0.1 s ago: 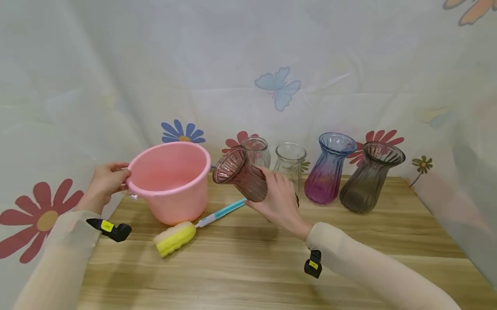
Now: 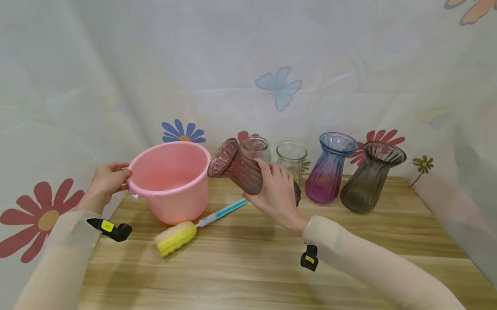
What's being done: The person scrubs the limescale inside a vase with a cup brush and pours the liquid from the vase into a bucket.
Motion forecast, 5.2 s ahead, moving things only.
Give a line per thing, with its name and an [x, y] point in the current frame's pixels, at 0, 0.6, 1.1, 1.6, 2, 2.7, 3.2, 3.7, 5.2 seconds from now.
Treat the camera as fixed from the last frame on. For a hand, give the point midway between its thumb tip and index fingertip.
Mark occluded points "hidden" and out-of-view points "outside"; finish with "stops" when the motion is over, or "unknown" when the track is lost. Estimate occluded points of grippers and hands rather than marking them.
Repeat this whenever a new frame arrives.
pink and gray ribbed glass vase: [253, 177] [238, 144] [234, 134] [238, 141] [235, 145] [252, 175] [274, 196] [305, 201] hidden
left hand: [138, 167] [139, 167] [140, 167] [137, 162] [187, 153] [251, 186] [272, 203] [300, 206] unknown
right hand: [253, 177] [233, 142] [227, 144] [233, 136] [236, 146] [255, 173] [277, 191] [306, 195] unknown

